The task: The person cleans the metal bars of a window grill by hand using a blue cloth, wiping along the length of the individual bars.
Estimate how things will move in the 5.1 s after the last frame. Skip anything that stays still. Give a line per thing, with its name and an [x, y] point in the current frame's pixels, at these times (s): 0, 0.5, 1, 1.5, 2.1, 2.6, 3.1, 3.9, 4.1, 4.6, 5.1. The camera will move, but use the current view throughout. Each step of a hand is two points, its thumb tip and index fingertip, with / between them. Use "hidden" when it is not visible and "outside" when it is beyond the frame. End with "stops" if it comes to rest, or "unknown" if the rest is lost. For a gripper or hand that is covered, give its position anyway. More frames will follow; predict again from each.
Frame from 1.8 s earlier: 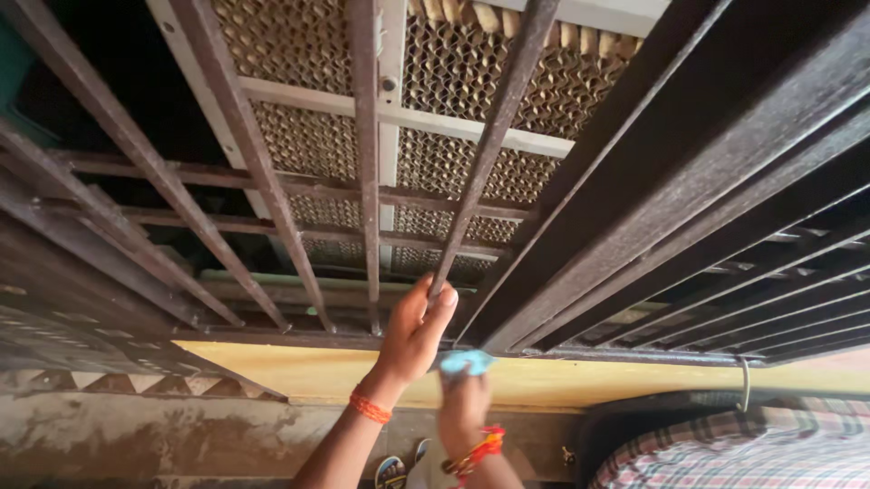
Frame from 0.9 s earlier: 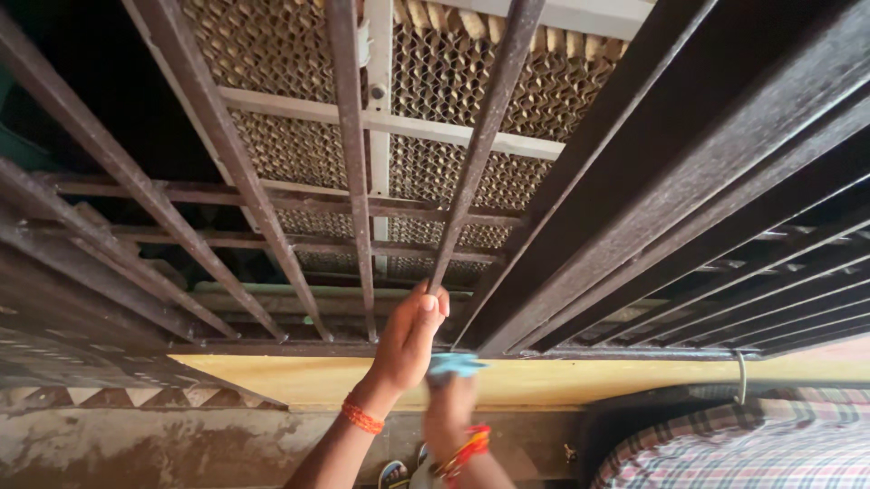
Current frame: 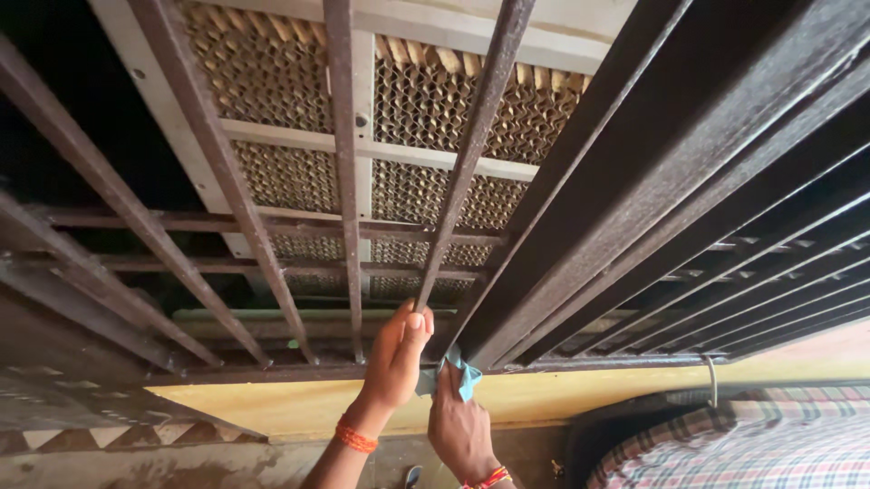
light blue cloth: [465, 379] [443, 383] [467, 380] [472, 374] [474, 371] [482, 349] [490, 334] [569, 277] [500, 334] [561, 268] [725, 127]
right hand: [439, 402]/[443, 363] [451, 407]/[451, 362] [429, 412]/[444, 359] [456, 388]/[452, 356] [467, 394]/[457, 368] [483, 382]/[475, 366] [499, 366]/[478, 340] [557, 334]/[520, 286] [508, 369]/[485, 332] [555, 316]/[522, 274] [655, 217]/[633, 152]

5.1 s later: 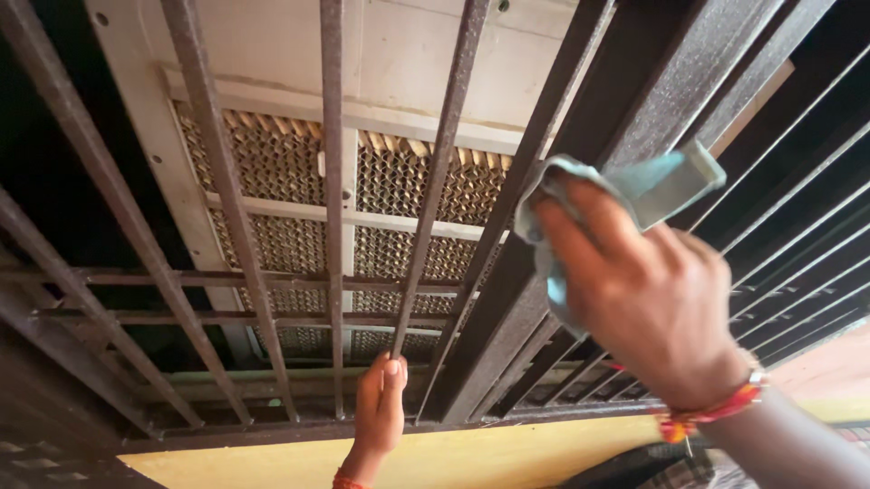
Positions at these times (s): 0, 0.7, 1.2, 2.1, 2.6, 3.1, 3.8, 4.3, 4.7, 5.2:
light blue cloth: [612, 197] [541, 320] [469, 266] [477, 254] [454, 291] [445, 278] [446, 290] [453, 289] [432, 330] [448, 307]
right hand: [576, 263]/[550, 216] [548, 311]/[557, 263] [471, 249]/[485, 225] [474, 248]/[491, 220] [466, 284]/[471, 265] [459, 268]/[465, 257] [449, 292]/[475, 270] [435, 302]/[459, 292] [439, 333]/[450, 313] [441, 317]/[454, 285]

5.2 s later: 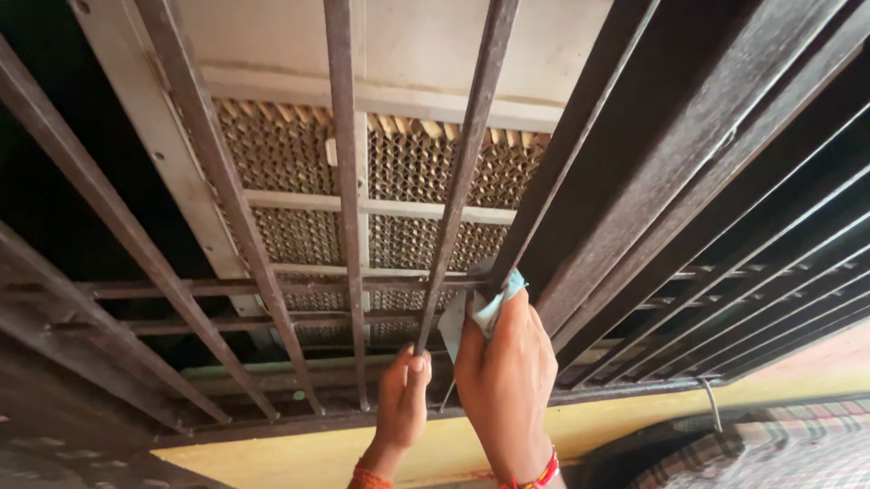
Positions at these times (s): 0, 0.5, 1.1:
light blue cloth: [484, 306] [484, 278] [477, 297]
right hand: [476, 317]/[490, 281] [479, 295]/[503, 249] [482, 302]/[491, 271]

